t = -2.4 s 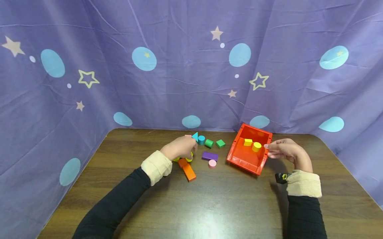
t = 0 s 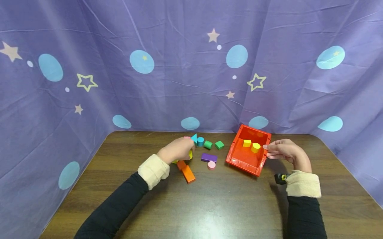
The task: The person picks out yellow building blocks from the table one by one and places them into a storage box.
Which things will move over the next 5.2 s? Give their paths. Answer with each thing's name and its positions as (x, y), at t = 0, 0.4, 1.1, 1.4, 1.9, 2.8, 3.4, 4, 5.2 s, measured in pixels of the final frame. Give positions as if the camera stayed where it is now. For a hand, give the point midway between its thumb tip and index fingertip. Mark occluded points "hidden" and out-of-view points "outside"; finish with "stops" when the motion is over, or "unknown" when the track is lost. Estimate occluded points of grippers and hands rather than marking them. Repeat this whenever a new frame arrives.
yellow cylinder block: (190, 155) (191, 148) (198, 136) (205, 133) (217, 128) (238, 129) (246, 134) (252, 140) (253, 151)
left hand: (184, 156) (186, 149) (196, 138) (202, 135) (214, 132) (234, 132) (242, 136) (247, 141) (250, 149)

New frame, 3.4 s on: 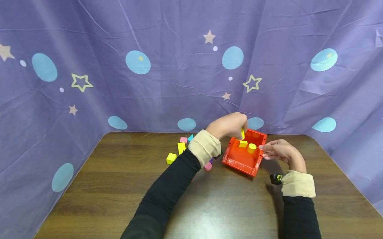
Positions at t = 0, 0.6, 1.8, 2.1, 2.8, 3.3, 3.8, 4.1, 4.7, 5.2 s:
yellow cylinder block: (242, 135) (248, 140) (249, 151) (249, 154) (248, 157) hidden hidden hidden hidden hidden
left hand: (238, 136) (243, 141) (246, 149) (245, 151) (247, 154) (246, 152) (249, 151) (249, 152) (248, 154) (250, 156)

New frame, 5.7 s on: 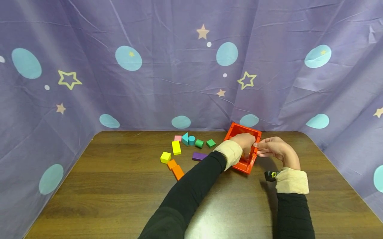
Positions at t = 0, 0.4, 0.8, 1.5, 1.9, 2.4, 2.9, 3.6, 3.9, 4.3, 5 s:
left hand: (244, 154) (241, 154) (241, 150) (238, 134) (220, 132) (196, 135) (177, 145) (161, 156) (161, 158) stops

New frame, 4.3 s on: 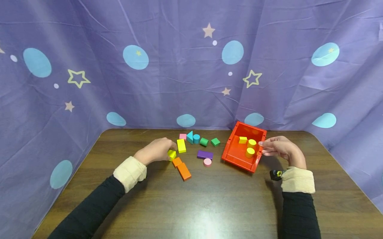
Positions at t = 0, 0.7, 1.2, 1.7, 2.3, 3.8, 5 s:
yellow cube block: (172, 155) (172, 155) (172, 155) (172, 155) (172, 155) (177, 131) (209, 126)
left hand: (167, 157) (168, 157) (168, 157) (168, 157) (168, 157) (175, 134) (206, 129)

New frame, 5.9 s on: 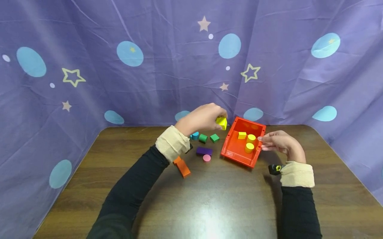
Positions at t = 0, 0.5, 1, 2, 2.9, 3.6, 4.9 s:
yellow cube block: (222, 123) (225, 125) (230, 129) (246, 133) (246, 137) (243, 145) (243, 145)
left hand: (218, 126) (222, 129) (227, 132) (241, 137) (240, 137) (238, 143) (242, 138)

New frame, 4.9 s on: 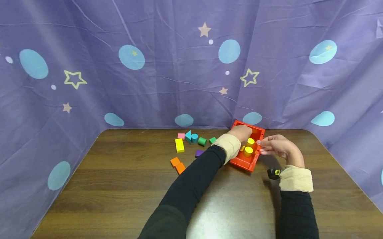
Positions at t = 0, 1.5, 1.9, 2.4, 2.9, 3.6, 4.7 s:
left hand: (241, 142) (241, 141) (241, 141) (241, 142) (241, 140) (236, 137) (218, 129)

